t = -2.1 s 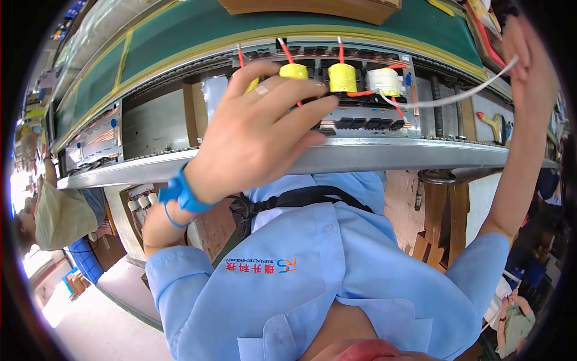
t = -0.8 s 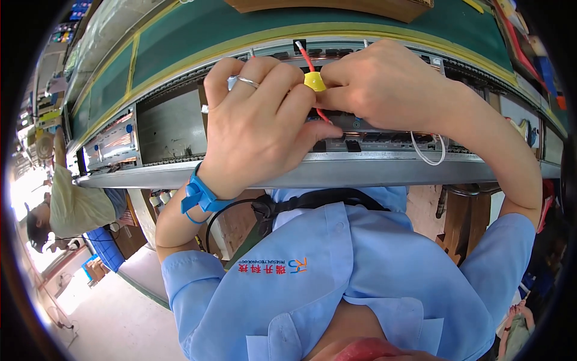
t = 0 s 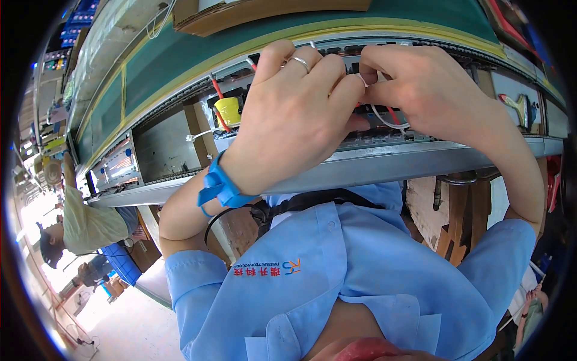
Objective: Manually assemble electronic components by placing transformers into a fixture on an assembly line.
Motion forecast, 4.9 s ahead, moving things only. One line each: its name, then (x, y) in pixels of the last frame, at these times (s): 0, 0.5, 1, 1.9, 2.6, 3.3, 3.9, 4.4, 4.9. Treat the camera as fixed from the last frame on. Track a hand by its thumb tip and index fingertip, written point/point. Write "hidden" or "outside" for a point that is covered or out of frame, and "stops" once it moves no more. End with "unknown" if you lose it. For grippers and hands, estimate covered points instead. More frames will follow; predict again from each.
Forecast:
left hand: (345, 113)/(351, 95) (346, 94)/(343, 70) (363, 128)/(383, 100) (377, 70)/(382, 49) (355, 26)/(347, 12) (363, 47)/(355, 36) (369, 87)/(392, 70) (381, 104)/(414, 64) (141, 165)/(123, 148)
right hand: (386, 96)/(378, 90) (402, 98)/(391, 97) (420, 129)/(419, 115) (360, 46)/(359, 42) (355, 36)/(354, 32) (355, 45)/(354, 41) (367, 58)/(366, 50) (431, 67)/(432, 59) (239, 186)/(203, 171)

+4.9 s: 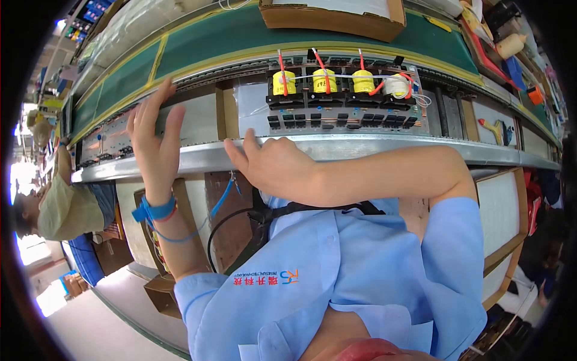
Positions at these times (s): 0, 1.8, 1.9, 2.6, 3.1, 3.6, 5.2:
circuit board assembled with four transformers: (344, 95) (511, 114) (510, 111) (517, 118) stops
grey circuit board with copper strips: (110, 143) (143, 141) (148, 135) (319, 99) (330, 96) stops
yellow transformer with red leads: hidden outside outside outside hidden hidden (278, 76)
left hand: (181, 106)/(172, 81) (122, 126)/(116, 124) (123, 127)/(116, 125) (286, 123)/(272, 80) outside outside (271, 110)/(272, 64)
right hand: (263, 165)/(232, 141) (508, 119)/(499, 105) (502, 101)/(492, 86) outside outside outside unknown

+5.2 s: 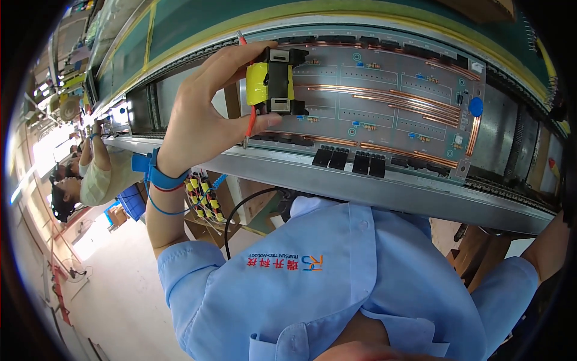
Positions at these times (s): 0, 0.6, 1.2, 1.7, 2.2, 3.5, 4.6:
yellow transformer with red leads: (269, 82) (287, 92) (304, 93) (308, 96) hidden (328, 93) (309, 88)
yellow transformer marked 378: hidden hidden (535, 102) (447, 105) (429, 100) (399, 92) (370, 95)
left hand: (274, 117)/(268, 46) (271, 115)/(295, 53) (296, 112)/(325, 57) (284, 109)/(328, 54) unknown

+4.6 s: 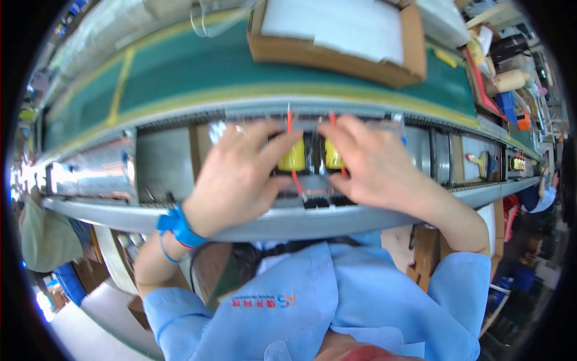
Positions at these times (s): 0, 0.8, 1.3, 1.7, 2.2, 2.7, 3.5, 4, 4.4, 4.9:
white transformer with long white wires: hidden outside outside (506, 35) (502, 121) (493, 140) (480, 142) (470, 139) (420, 149) (403, 143)
left hand: (275, 183)/(299, 136) (281, 185)/(295, 136) (245, 147)/(251, 76) (316, 18)/(331, 16) (383, 4)/outside outside (396, 5)/outside (398, 24)/outside (381, 20)/(368, 5) outside
right hand: (340, 175)/(326, 131) outside unknown

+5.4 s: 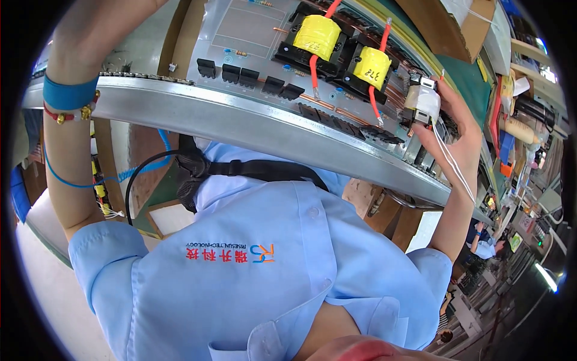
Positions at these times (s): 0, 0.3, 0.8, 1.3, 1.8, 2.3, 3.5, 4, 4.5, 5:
white transformer with long white wires: (422, 102) (420, 104) (400, 92) (405, 98) (402, 98) (405, 98) (421, 102) (418, 107) stops
yellow transformer with red leads: hidden hidden outside (221, 1) outside (253, 7) (276, 20) (278, 21) (294, 27) (294, 27)
right hand: (417, 126)/(434, 81) (416, 125)/(431, 80) (401, 114)/(408, 67) (410, 119)/(416, 75) (416, 116)/(416, 70) (423, 115)/(419, 75) (422, 122)/(426, 75) (473, 227)/(470, 190) unknown

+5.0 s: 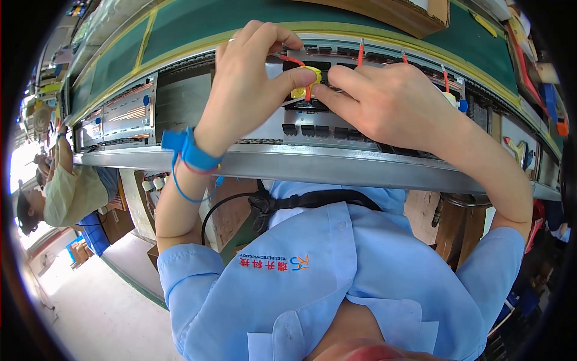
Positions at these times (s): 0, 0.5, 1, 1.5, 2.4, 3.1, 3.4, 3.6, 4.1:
grey circuit board with copper strips: (370, 99) (370, 99) (370, 99) (370, 99) (370, 99) (370, 99) (370, 99) (370, 99) (418, 110)
yellow transformer with red leads: (348, 81) (348, 81) (348, 81) (348, 81) (348, 81) (348, 81) (348, 81) (348, 81) (431, 97)
yellow transformer marked 378: (400, 90) (400, 90) (400, 90) (400, 90) (400, 90) (400, 90) (400, 90) (400, 90) (465, 113)
white transformer with long white wires: (449, 99) (449, 99) (449, 99) (449, 99) (449, 99) (449, 99) (449, 99) (449, 99) (489, 128)
yellow transformer with red leads: (305, 81) (305, 81) (305, 81) (305, 81) (305, 81) (305, 81) (305, 81) (305, 81) (390, 86)
left hand: (307, 79)/(294, 50) (360, 132)/(376, 115) (390, 125)/(429, 85) (420, 102)/(440, 58) (455, 116)/(456, 70) (442, 129)/(454, 116) (391, 93)/(407, 59) (266, 54)/(255, 63) (378, 70)/(361, 97)
right hand: (349, 102)/(350, 94) (410, 124)/(404, 109) (451, 135)/(448, 118) (464, 130)/(460, 120) (462, 116)/(463, 112) (464, 119)/(468, 111) (496, 127)/(501, 121) (487, 148)/(492, 141) (394, 205)/(372, 190)

